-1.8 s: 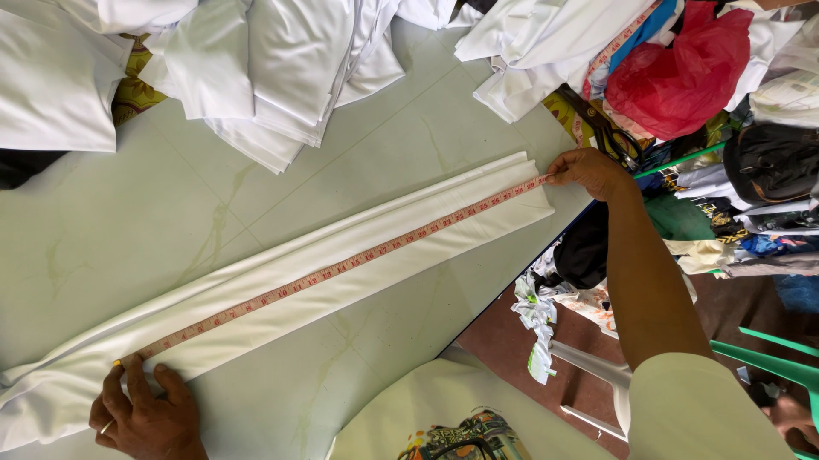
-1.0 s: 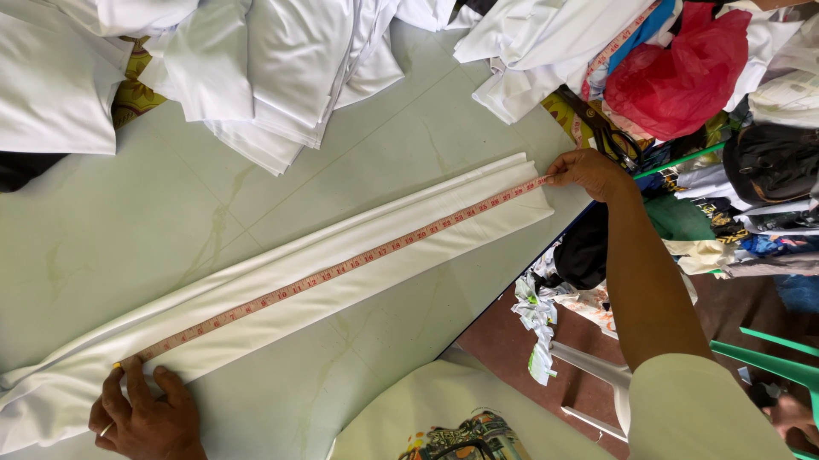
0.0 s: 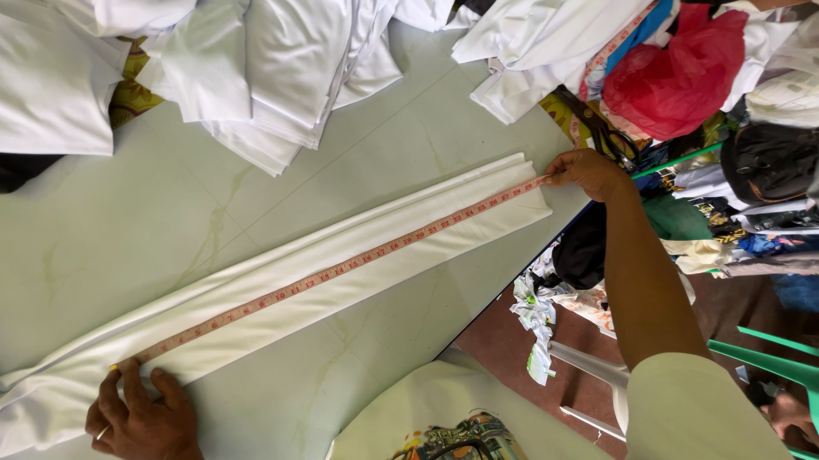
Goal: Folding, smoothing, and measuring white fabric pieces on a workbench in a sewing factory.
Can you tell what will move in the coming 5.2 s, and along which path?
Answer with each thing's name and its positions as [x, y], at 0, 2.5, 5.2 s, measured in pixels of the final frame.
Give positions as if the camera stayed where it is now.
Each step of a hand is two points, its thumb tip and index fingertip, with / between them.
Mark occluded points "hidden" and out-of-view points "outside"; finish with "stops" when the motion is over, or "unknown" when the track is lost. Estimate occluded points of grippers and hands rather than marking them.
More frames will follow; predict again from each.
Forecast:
pink measuring tape: [356, 262] [346, 246] [346, 246]
left hand: [145, 372]/[131, 361] outside unknown

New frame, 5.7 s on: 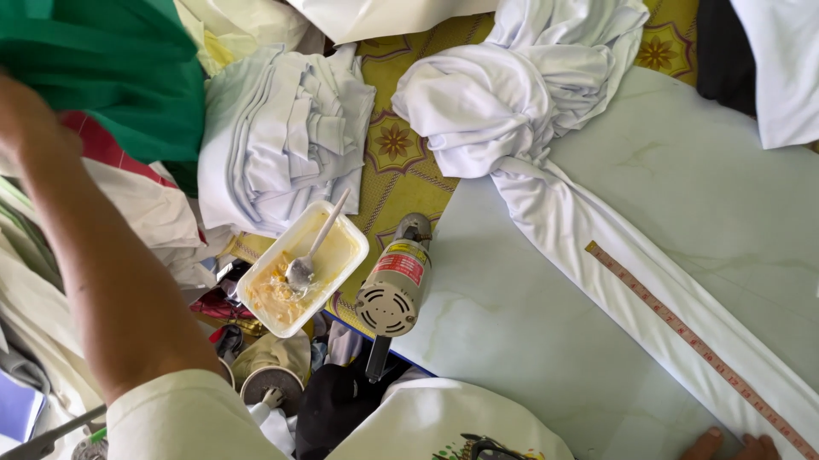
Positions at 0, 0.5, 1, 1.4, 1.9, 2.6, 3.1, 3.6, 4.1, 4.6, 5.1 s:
green tote bag: [109, 70] [129, 77] [125, 76] [118, 80] [140, 64] [153, 62] [193, 149] [667, 388] outside outside outside
left hand: [5, 62]/outside [136, 84]/[56, 62] [97, 76]/[15, 76] [113, 143]/[113, 149] [200, 106]/[99, 74] [57, 47]/[43, 45] outside outside outside outside outside

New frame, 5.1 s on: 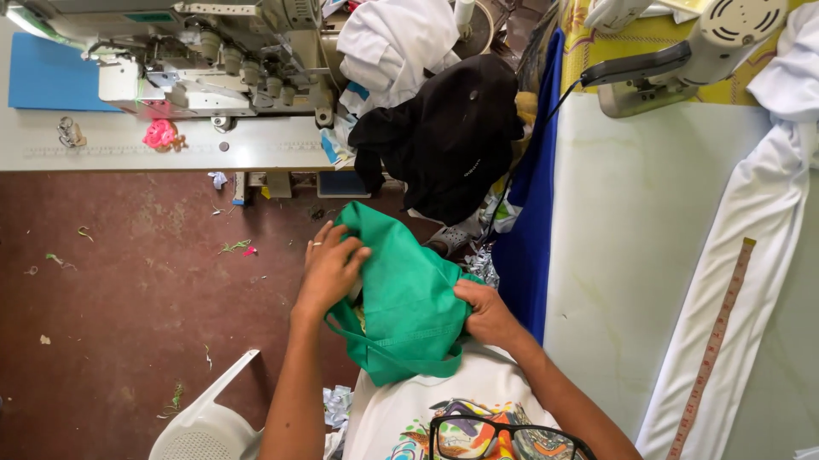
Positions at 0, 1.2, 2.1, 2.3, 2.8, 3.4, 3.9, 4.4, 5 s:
green tote bag: [399, 296] [337, 247] [429, 205] [432, 212] [406, 188] stops
black baseball cap: [467, 125] [462, 116] [574, 242] [567, 247] [517, 222] [384, 30] outside stops
left hand: [371, 250]/[363, 253] [322, 232]/[306, 264] [492, 74]/[479, 63] [485, 77]/[476, 71] [510, 247]/[503, 197] [377, 11]/[365, 4] [536, 22]/[539, 7] outside outside
right hand: [446, 314]/[452, 316] [488, 94]/[501, 104] [627, 260]/[626, 267] [621, 260]/[618, 265] [558, 240]/[559, 226] [645, 289]/[650, 281] [667, 319]/[672, 316] [670, 316]/[675, 313] [673, 310]/[678, 309]

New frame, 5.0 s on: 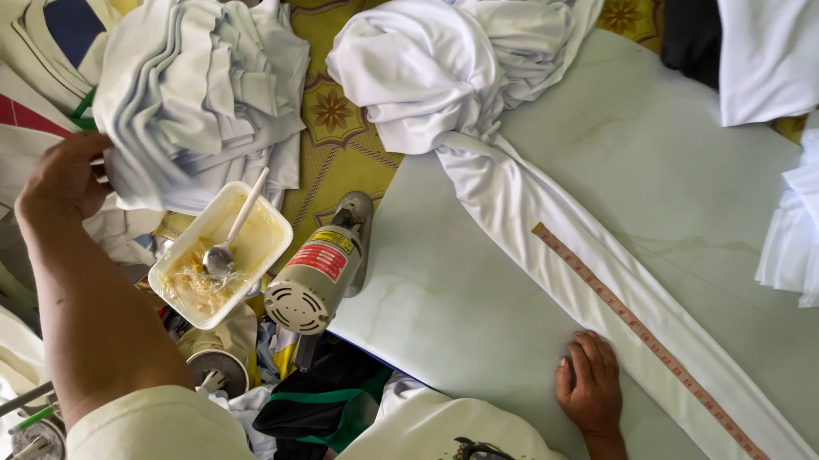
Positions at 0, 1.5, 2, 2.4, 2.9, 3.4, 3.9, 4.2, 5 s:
pink measuring tape: [665, 358] [665, 358] [665, 358] [665, 358] [665, 358] [768, 458] outside outside outside
long folded white fabric strip: [605, 289] [605, 289] [605, 289] [605, 289] [605, 289] [664, 341] outside outside outside
stack of white fabric pieces: [205, 102] [316, 123] [345, 116] [474, 166] [561, 352] [554, 370] [727, 410] [690, 380] [647, 388]
right hand: [568, 359]/[570, 347] [325, 81]/[374, 52] [358, 96]/[380, 41] [527, 139]/[562, 84] outside/[574, 431] [671, 364]/[696, 351] outside [716, 453]/[737, 454] [647, 404]/[691, 377]

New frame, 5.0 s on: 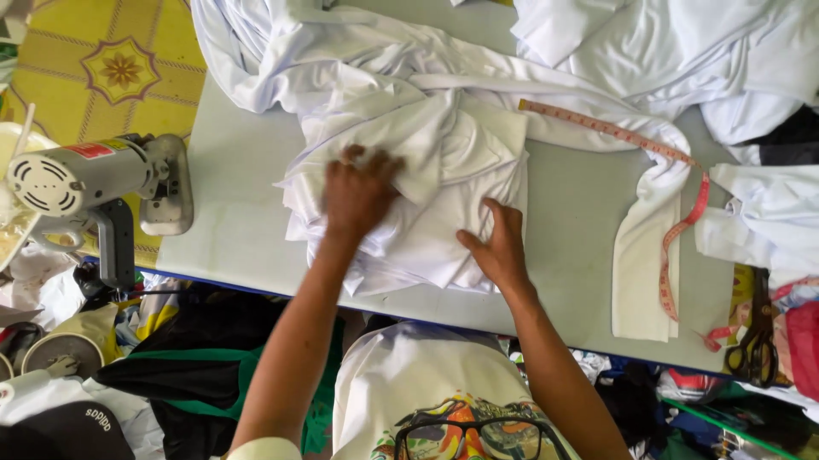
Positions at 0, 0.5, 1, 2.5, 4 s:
white fabric piece: [397, 147] [402, 142] [402, 166] [428, 194] [459, 191]
left hand: [386, 179]/[389, 162] [408, 210]/[397, 191] [432, 262]/[437, 253] [454, 278]/[477, 302] [275, 198]/[260, 201]
right hand: [458, 236]/[486, 202] [483, 212]/[507, 176] [531, 194]/[532, 187] [470, 280]/[461, 271] [647, 202]/[639, 208]

